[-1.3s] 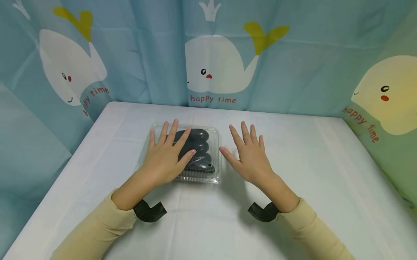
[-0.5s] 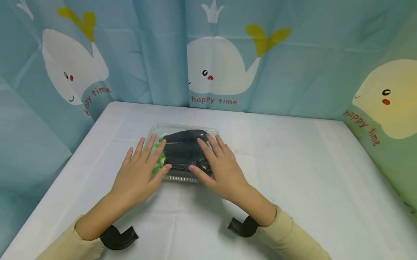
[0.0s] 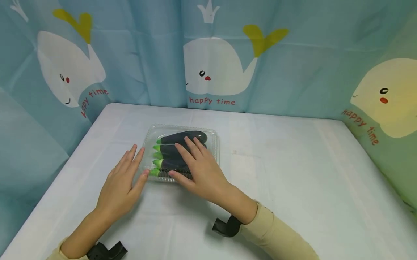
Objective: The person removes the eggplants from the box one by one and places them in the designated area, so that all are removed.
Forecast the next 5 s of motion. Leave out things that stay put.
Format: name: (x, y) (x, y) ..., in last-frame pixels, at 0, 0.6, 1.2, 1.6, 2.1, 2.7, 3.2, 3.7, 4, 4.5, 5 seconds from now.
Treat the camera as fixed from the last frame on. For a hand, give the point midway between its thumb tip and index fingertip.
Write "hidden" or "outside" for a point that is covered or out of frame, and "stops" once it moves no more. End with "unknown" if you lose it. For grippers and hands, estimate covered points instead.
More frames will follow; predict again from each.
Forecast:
left hand: (155, 160) (143, 161) (140, 165) (140, 166) (143, 172) stops
right hand: (182, 159) (172, 162) (160, 164) (156, 163) stops

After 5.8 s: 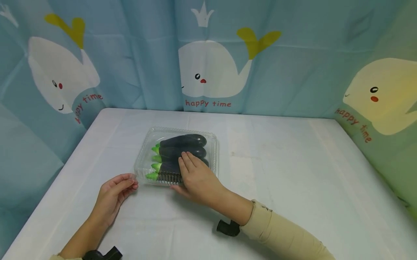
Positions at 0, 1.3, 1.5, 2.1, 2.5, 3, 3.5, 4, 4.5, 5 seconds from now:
left hand: (143, 178) (180, 184) (183, 185) (195, 186) stops
right hand: (183, 172) (185, 169) (186, 168) (185, 168) (191, 171) (203, 173) (203, 171) (204, 168) (207, 163) (204, 171)

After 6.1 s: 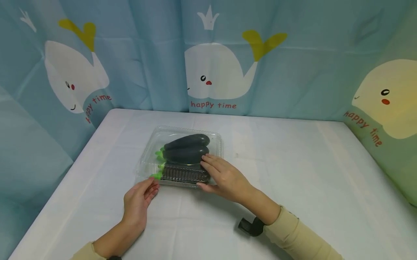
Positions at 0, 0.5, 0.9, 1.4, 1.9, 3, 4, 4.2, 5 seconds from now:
clear plastic clamshell box: (181, 157) (181, 156) (181, 154) (183, 150) (183, 144) (186, 143) (185, 146) (185, 147) (184, 151)
left hand: (162, 178) (156, 177) (155, 175) (155, 174) (156, 174) (156, 172) (151, 173) (150, 173) (149, 170)
right hand: (207, 174) (208, 167) (212, 154) (220, 128) (228, 106) (228, 116) (225, 123) (224, 125) (223, 130)

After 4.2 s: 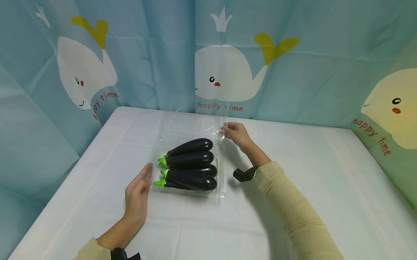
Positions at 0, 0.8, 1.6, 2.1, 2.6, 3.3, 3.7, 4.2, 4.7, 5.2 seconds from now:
dark purple eggplant: (191, 147) (191, 147) (191, 147) (191, 147) (188, 148) (189, 143) (194, 136) (205, 134) (218, 139) (237, 146)
right hand: (231, 127) (230, 132) (233, 119) (210, 134) (198, 144) (202, 143) (208, 136) (220, 135) (232, 140) (248, 147)

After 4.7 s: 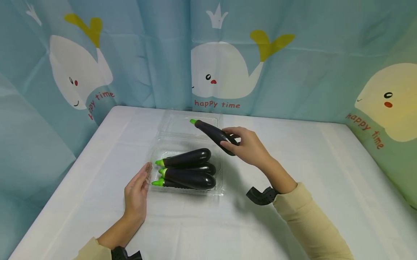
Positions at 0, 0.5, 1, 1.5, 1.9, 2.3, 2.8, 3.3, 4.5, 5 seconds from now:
dark purple eggplant: (216, 136) (235, 142) (245, 146) (239, 155) (236, 155) (236, 155) (232, 160) stops
right hand: (230, 137) (246, 144) (254, 147) (249, 154) (246, 155) (246, 155) (245, 137) (222, 140) (192, 157) (193, 159)

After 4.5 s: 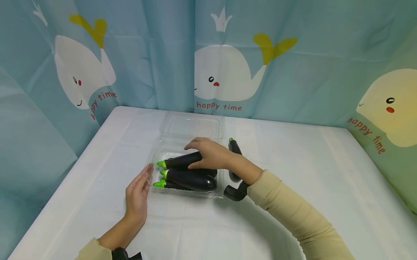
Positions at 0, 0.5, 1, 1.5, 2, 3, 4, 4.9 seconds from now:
dark purple eggplant: (187, 160) (188, 159) (198, 146) (213, 140) (226, 143) (247, 151) (250, 159) (249, 160)
right hand: (194, 159) (195, 160) (206, 149) (224, 144) (236, 145) (256, 149) (257, 156) (253, 146)

